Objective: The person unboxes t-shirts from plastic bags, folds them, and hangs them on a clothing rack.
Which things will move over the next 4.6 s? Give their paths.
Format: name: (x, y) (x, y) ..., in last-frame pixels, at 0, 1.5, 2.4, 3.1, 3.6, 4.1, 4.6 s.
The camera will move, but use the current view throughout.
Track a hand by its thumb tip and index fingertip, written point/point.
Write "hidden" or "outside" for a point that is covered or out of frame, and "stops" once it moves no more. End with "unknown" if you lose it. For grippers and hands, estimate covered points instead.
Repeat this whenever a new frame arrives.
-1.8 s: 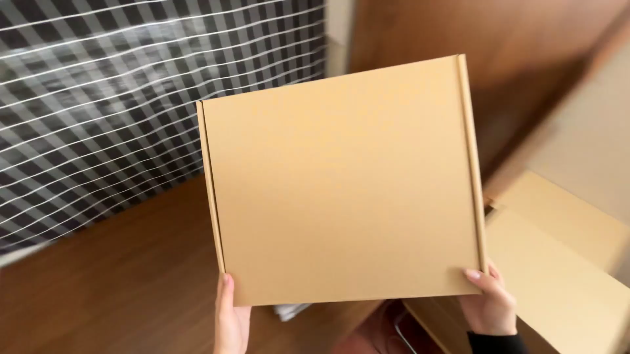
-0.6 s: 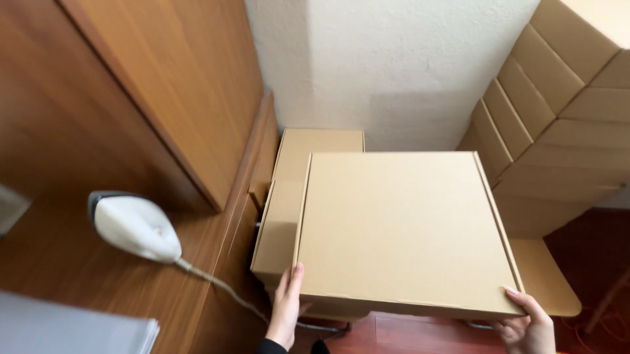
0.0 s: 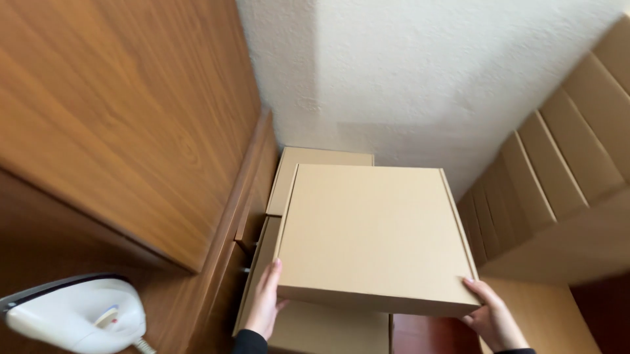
brown cardboard box: (372, 234) (331, 166) (322, 173) stops
brown cardboard box: (320, 327) (320, 327) (320, 327) (328, 286) (328, 286) (332, 288) (337, 300)
left hand: (276, 261)/(274, 256) (324, 204)/(322, 223) (284, 294)/(281, 284) (243, 317)/(243, 323) (239, 318)/(247, 321) (243, 343)/(246, 340) outside
right hand: (466, 279)/(459, 277) (370, 193)/(376, 194) (432, 266)/(419, 270) (396, 327)/(398, 337) (388, 327)/(392, 336) (419, 336)/(425, 349) (475, 346)/(474, 348)

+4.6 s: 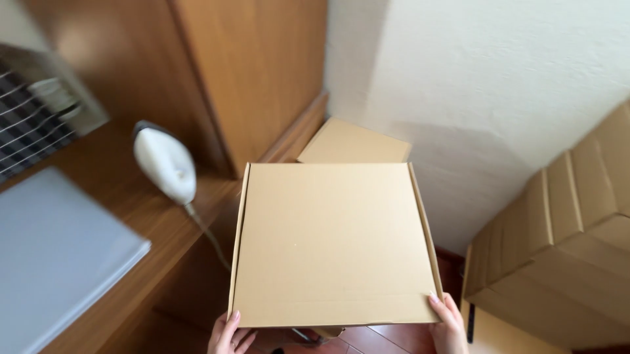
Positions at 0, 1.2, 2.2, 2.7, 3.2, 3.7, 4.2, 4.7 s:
brown cardboard box: (333, 242) outside outside outside outside outside outside outside
left hand: (236, 312)/(239, 308) outside outside outside outside unknown
right hand: (431, 296)/(430, 300) (156, 347)/(164, 349) outside outside outside outside outside outside

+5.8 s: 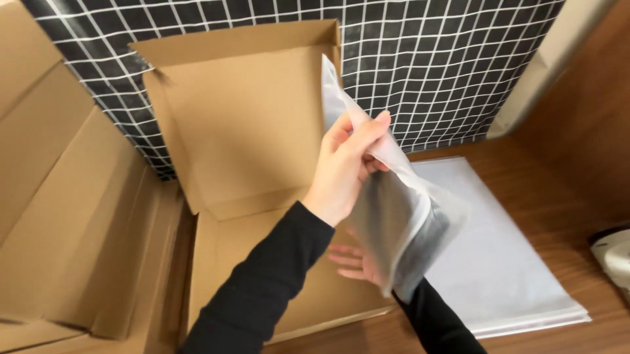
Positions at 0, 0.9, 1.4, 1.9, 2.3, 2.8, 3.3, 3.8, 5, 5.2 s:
clear plastic bag: (399, 206) (505, 282) (490, 284) (498, 263) (488, 223) (471, 238) (465, 242) (466, 239) (460, 239) (471, 237)
black t-shirt: (404, 231) (524, 280) (505, 280) (514, 258) (486, 193) (452, 192) stops
left hand: (386, 119)/(375, 133) (437, 279)/(426, 282) (495, 350)/(484, 292) (489, 285)/(476, 281) (449, 171)/(441, 171) (444, 229)/(427, 206) outside/(447, 313) (441, 335)/(431, 320) (428, 326)/(444, 314) (427, 325)/(445, 307)
right hand: (350, 228)/(346, 231) (552, 270)/(546, 264) (538, 264)/(525, 260) (568, 244)/(528, 255) (542, 271)/(528, 254) (542, 271)/(527, 256) (547, 273)/(529, 257) (546, 274)/(530, 259) (557, 306)/(552, 293) (565, 323)/(557, 311)

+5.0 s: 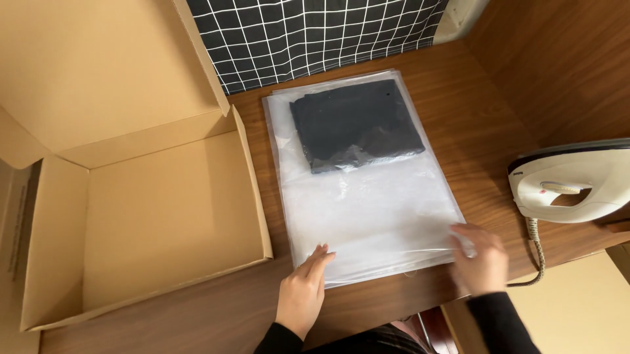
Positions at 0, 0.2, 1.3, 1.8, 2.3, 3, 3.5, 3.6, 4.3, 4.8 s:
clear plastic bag: (362, 177) (367, 177) (358, 183) (359, 186) (348, 177) (348, 176) (356, 123) stops
black t-shirt: (356, 125) (356, 125) (352, 130) (355, 138) (367, 234) (382, 298) outside (507, 342) (398, 186) (371, 192)
left hand: (316, 269)/(331, 257) (314, 268)/(332, 251) (321, 131)/(312, 112) (327, 118)/(306, 98) (334, 132)/(311, 91) (333, 129)/(310, 90) (357, 178)/(355, 136) (368, 230)/(373, 177) (351, 182)/(355, 175) (331, 181)/(310, 175)
right hand: (454, 239)/(452, 227) (440, 265)/(436, 253) (347, 164)/(355, 170) (362, 172)/(367, 176) (400, 278)/(402, 274) (412, 329)/(408, 318) outside (541, 337)/(532, 329) (433, 146)/(411, 151) (423, 153)/(423, 134)

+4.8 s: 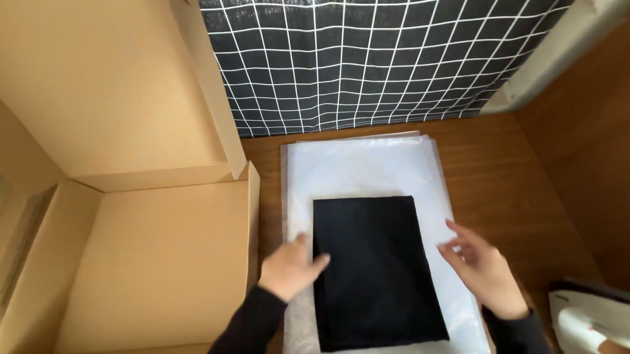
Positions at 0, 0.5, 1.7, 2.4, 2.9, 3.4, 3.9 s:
black t-shirt: (374, 270) (374, 270) (374, 270) (374, 270) (374, 270) (385, 261) (385, 260)
left hand: (330, 257)/(311, 241) (353, 176)/(348, 154) (321, 324)/(307, 290) outside/(320, 317) outside/(309, 330) (332, 308)/(315, 278) (351, 290)/(332, 270)
right hand: (439, 248)/(443, 223) (363, 171)/(357, 152) (462, 327)/(457, 287) outside/(447, 334) outside/(500, 328) (437, 303)/(455, 290) (421, 286)/(417, 272)

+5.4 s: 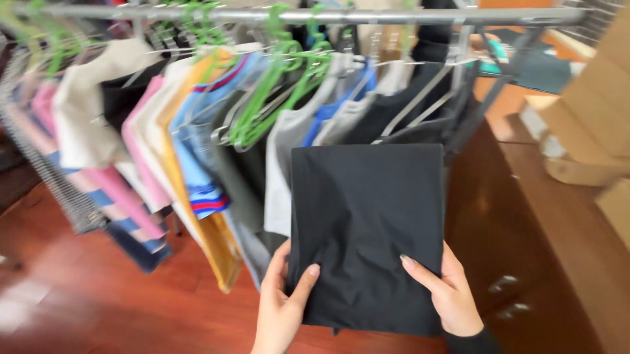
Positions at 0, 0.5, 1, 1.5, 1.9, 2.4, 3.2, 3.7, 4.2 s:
black t-shirt: (366, 236) (247, 269) (261, 270) (244, 283) (240, 264) (227, 224) (145, 262) (152, 244) (177, 241)
left hand: (315, 268)/(300, 240) (283, 299)/(243, 259) (233, 263)/(240, 273) (184, 280)/(202, 268) (182, 243)/(187, 246) (186, 244)/(206, 250) (136, 217)/(172, 216) (157, 215)/(157, 212) (157, 212)/(154, 199)
right hand: (406, 260)/(404, 230) (258, 237)/(252, 227) (242, 241)/(227, 230) (270, 294)/(244, 268) (265, 196)/(255, 209) (214, 181)/(209, 192) (201, 229)/(199, 217) (186, 219)/(195, 228) (213, 205)/(213, 210)

